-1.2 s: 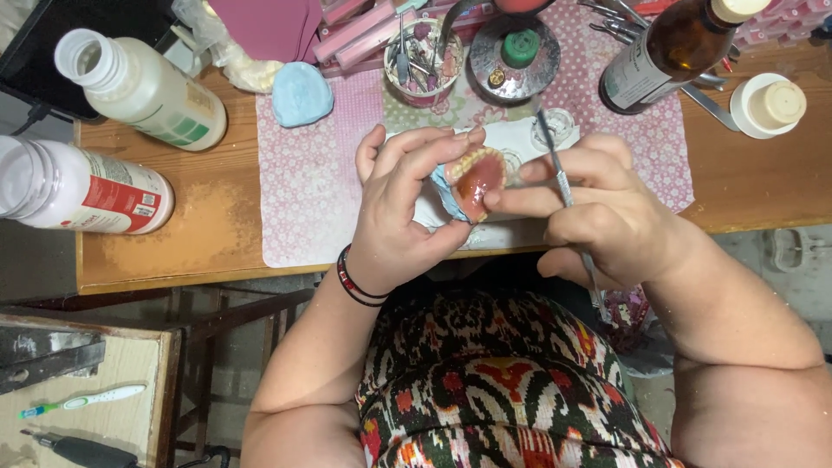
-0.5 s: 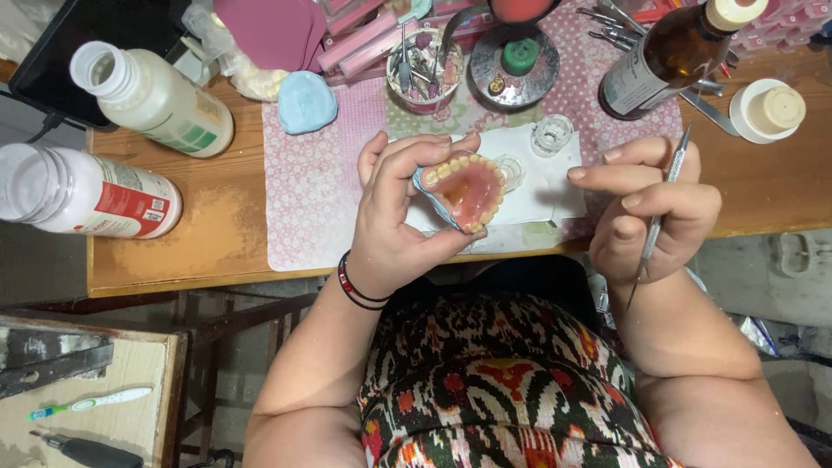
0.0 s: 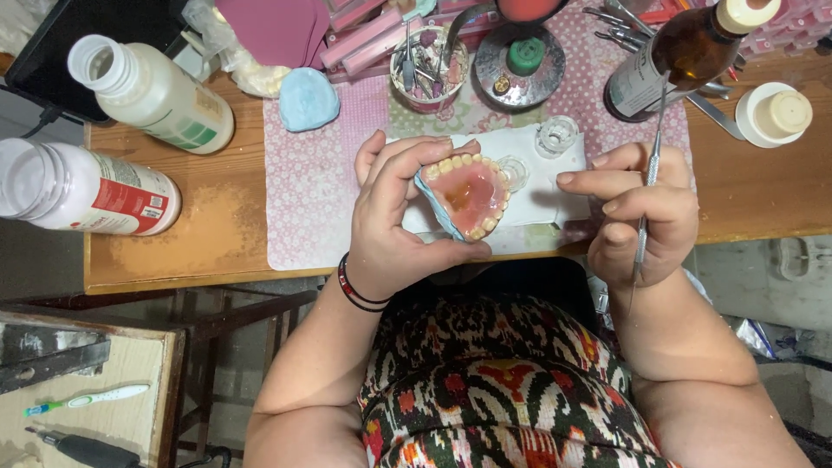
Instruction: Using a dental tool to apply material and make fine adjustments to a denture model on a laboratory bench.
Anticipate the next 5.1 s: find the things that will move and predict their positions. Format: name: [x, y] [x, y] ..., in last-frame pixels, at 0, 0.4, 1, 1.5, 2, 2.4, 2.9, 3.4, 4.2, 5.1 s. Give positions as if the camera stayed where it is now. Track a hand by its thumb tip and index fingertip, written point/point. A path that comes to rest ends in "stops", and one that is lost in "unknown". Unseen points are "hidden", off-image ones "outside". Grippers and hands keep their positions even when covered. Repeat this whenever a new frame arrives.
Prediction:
denture model on blue base: [464, 195] [464, 197] [340, 160] [293, 169] stops
slim metal dental spatula: [649, 195] [637, 194] [642, 184] [601, 239] [460, 281] [470, 281] [564, 244] [544, 242] [465, 232] [465, 235]
white paper towel: [523, 189] [523, 189] [523, 189] [523, 189] [476, 193] [484, 184] [481, 188] [481, 188] [487, 178] [479, 186]
left hand: [490, 260]/[443, 153] [492, 260]/[447, 156] [381, 196]/[315, 138] [336, 202]/[251, 143] [437, 275]/[424, 217] [416, 271]/[429, 204] [452, 283]/[438, 205] [406, 229]/[385, 235] [410, 206]/[414, 184] [413, 226]/[418, 187]
right hand: [622, 235]/[608, 215] [620, 244]/[603, 215] [636, 206]/[601, 160] [574, 217]/[585, 209] [427, 269]/[436, 259] [436, 287]/[459, 272] [552, 238]/[555, 259] [517, 224]/[536, 248] [470, 245]/[472, 227] [500, 259]/[490, 256]

